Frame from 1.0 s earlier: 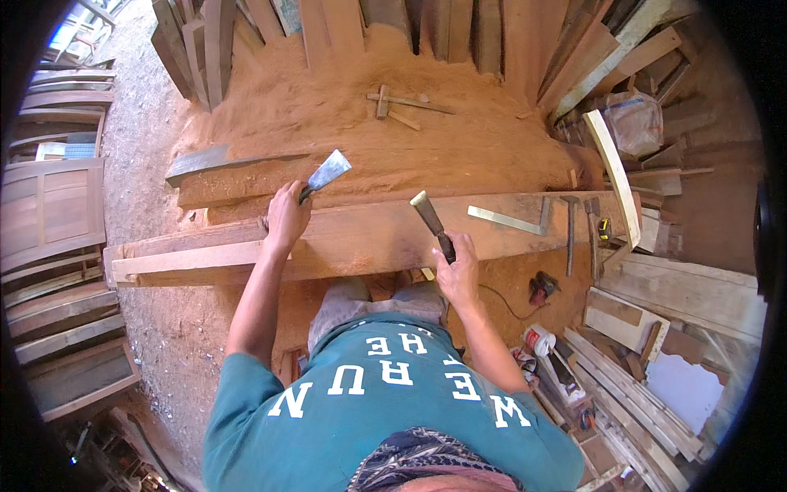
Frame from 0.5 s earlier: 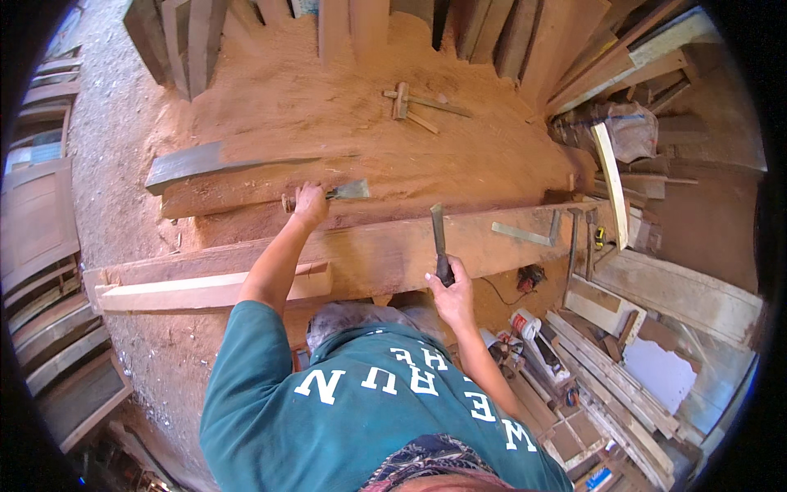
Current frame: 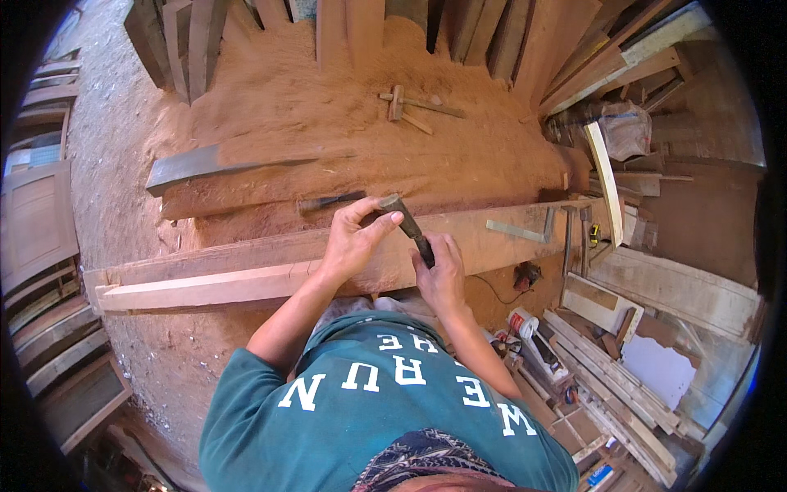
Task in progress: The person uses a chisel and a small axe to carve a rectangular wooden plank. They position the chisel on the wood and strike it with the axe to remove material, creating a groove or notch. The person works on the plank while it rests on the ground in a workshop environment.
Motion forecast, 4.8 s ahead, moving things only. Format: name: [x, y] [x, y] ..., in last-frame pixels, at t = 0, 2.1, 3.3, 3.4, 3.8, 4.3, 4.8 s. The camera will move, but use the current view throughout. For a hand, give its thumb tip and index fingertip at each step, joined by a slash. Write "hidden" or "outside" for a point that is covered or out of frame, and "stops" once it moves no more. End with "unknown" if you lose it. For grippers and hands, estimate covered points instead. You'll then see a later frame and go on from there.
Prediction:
narrow chisel with round wooden handle: [411, 228] [400, 211] [430, 177] [428, 195] [447, 173] [257, 265] [250, 261]
small axe: [584, 237] [584, 237] [584, 237] [584, 237] [588, 249] [496, 309] [436, 381]
left hand: [400, 221]/[399, 212] [392, 222]/[393, 209] [440, 182]/[429, 179] [446, 193]/[433, 188] [454, 180]/[450, 161] [268, 274]/[258, 265] [251, 281]/[250, 262]
right hand: [416, 252]/[424, 235] [596, 235]/[601, 243] [547, 285]/[547, 286] [573, 287]/[577, 291] [580, 270]/[584, 267] [493, 294]/[494, 297] [417, 356]/[420, 361]

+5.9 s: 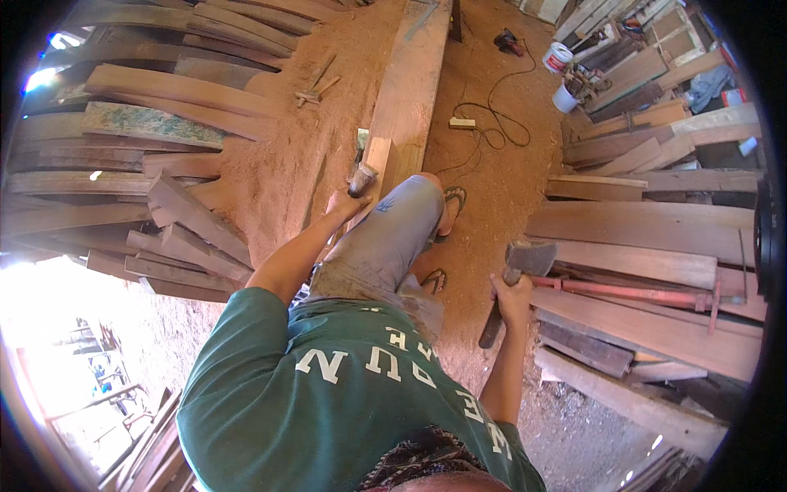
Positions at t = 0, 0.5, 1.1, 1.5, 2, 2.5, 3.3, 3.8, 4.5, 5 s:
narrow chisel with round wooden handle: [357, 187] [320, 153] [338, 140] [338, 142] [341, 142] [341, 140] [352, 141] [375, 151] [319, 140] [370, 151]
small axe: [512, 280] [482, 299] [462, 278] [460, 281] [459, 262] [467, 196] [373, 149] [254, 69] [319, 68] [368, 102]
left hand: [371, 199]/[356, 198] [333, 139]/[331, 142] [352, 131]/[347, 130] [354, 134]/[347, 136] [360, 133]/[353, 135] [358, 132]/[352, 133] [376, 138]/[370, 131] [387, 140]/[383, 136] [333, 123]/[328, 128] [386, 149]/[375, 141]
right hand: [496, 278]/[502, 285] [461, 295]/[470, 300] [435, 278]/[445, 283] [435, 279]/[446, 281] [434, 260]/[439, 270] [412, 195]/[428, 193] [357, 161]/[379, 169] [341, 23]/[364, 33] [359, 80]/[373, 67] [392, 115]/[408, 107]

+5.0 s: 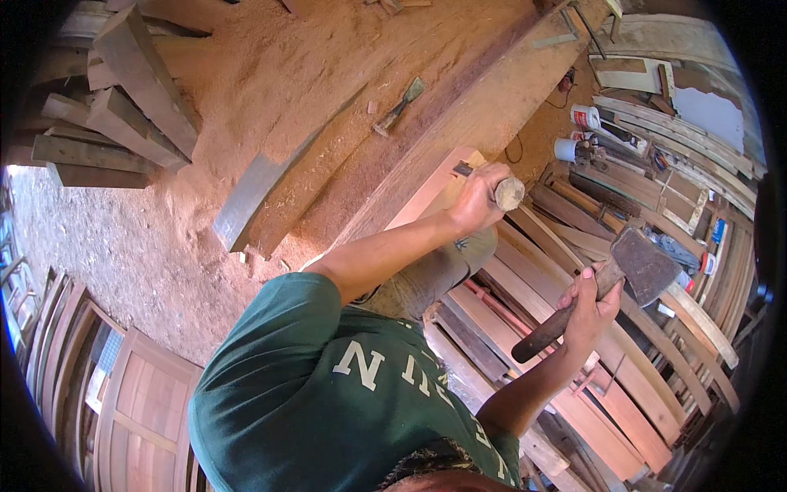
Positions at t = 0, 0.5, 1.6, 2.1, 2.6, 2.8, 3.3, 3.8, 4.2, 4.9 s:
narrow chisel with round wooden handle: [492, 187] [489, 167] [485, 176] [480, 175] [483, 180] [427, 131] [493, 187] [495, 192] [493, 177] [478, 180]
small axe: [606, 280] [685, 312] [671, 319] [626, 266] [545, 234] [513, 228] [551, 250] [591, 230] [577, 222] [515, 216]
left hand: [509, 200]/[509, 190] [519, 172]/[508, 164] [505, 185]/[501, 175] [500, 186]/[495, 176] [503, 193]/[498, 183] [430, 131]/[424, 127] [508, 204]/[514, 191] [515, 213]/[516, 199] [519, 192]/[514, 180] [499, 202]/[500, 188]
right hand: [590, 269]/[596, 265] [689, 275]/[686, 263] [697, 283]/[693, 274] [580, 228]/[591, 229] [505, 227]/[522, 218] [496, 246]/[511, 233] [527, 250]/[541, 242] [556, 227]/[572, 227] [538, 219]/[551, 213] [507, 243]/[518, 233]

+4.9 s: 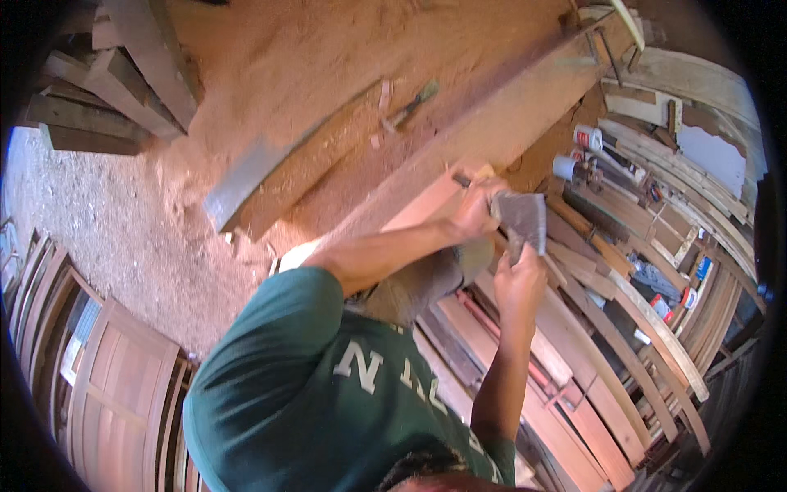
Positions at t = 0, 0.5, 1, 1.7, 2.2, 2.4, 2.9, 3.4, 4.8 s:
narrow chisel with round wooden handle: [484, 194] [504, 207] [483, 201] [488, 190] [504, 175] [507, 199] [484, 192] [491, 200] [490, 186]
small axe: [518, 236] [552, 259] [511, 239] [518, 226] [560, 235] [570, 244] [527, 233] [530, 243] [535, 223]
left hand: [502, 219]/[505, 205] [521, 231]/[527, 217] [501, 212]/[504, 202] [513, 210]/[512, 197] [523, 192]/[527, 179] [523, 212]/[528, 202] [501, 215]/[505, 204] [506, 216]/[512, 207] [505, 204]/[513, 193]
right hand: [507, 262]/[518, 252] [535, 264]/[548, 252] [506, 247]/[513, 242] [511, 240]/[518, 233] [546, 239]/[558, 232] [551, 249]/[563, 239] [515, 246]/[523, 241] [516, 250]/[525, 245] [523, 237]/[529, 231]

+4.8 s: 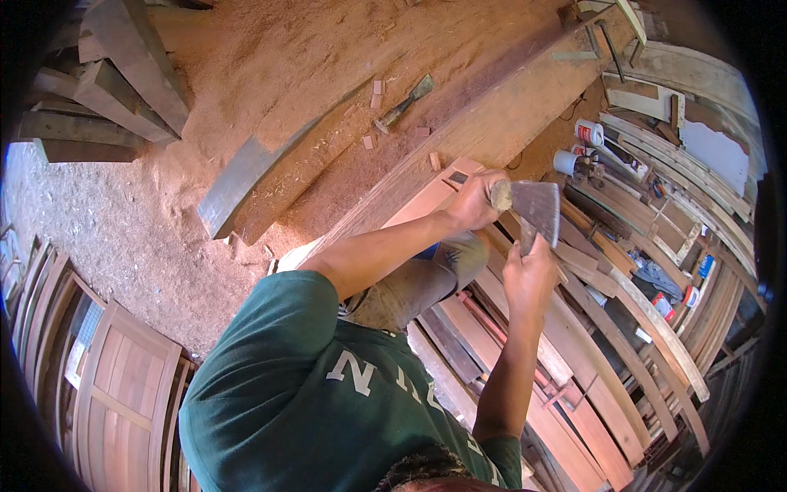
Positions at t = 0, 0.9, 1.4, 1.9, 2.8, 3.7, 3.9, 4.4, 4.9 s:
narrow chisel with round wooden handle: [486, 189] [481, 189] [489, 195] [484, 198] [460, 188] [493, 205] [475, 197] [436, 154] [402, 169]
small axe: [531, 229] [522, 226] [533, 229] [525, 234] [495, 238] [553, 246] [509, 236] [516, 269] [438, 326]
left hand: [501, 208]/[509, 197] [501, 207]/[504, 198] [506, 213]/[513, 199] [506, 211]/[509, 200] [487, 204]/[487, 198] [512, 222]/[519, 210] [492, 220]/[501, 208] [455, 173]/[450, 156] [415, 191]/[404, 164]
right hand: [518, 244]/[526, 237] [511, 245]/[523, 229] [521, 248]/[533, 235] [513, 249]/[526, 231] [499, 251]/[506, 233] [536, 258]/[546, 247] [511, 257]/[519, 242] [499, 285]/[513, 273] [426, 333]/[438, 326]

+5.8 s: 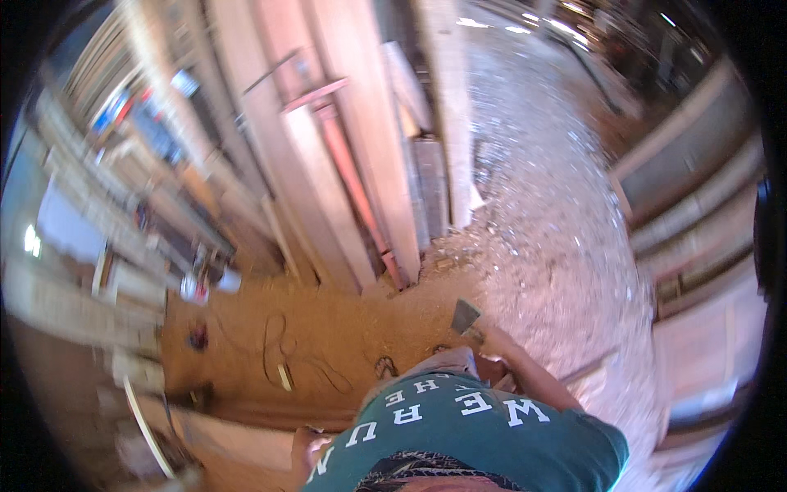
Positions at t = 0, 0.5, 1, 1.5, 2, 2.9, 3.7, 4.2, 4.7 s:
narrow chisel with round wooden handle: [312, 435] [345, 320] [415, 306] [359, 322] [425, 315] [595, 434] [586, 433] stops
small axe: [476, 331] [509, 426] [499, 456] [507, 451] [513, 467] [484, 476] [490, 480] [500, 485] [523, 489]
left hand: [327, 435]/[317, 428] [349, 340]/[347, 330] [416, 327]/[419, 312] [362, 340]/[361, 331] [438, 319]/[438, 307] [587, 449]/[592, 447] [578, 441]/[585, 440] [573, 448]/[584, 443] [573, 447]/[585, 443]
right hand: [475, 343]/[470, 328] [499, 432]/[507, 431] [493, 454]/[494, 461] [501, 452]/[499, 457] [495, 459]/[496, 458] [479, 476]/[472, 477] [486, 477]/[480, 481] [496, 482]/[491, 483] [518, 485]/[512, 487]

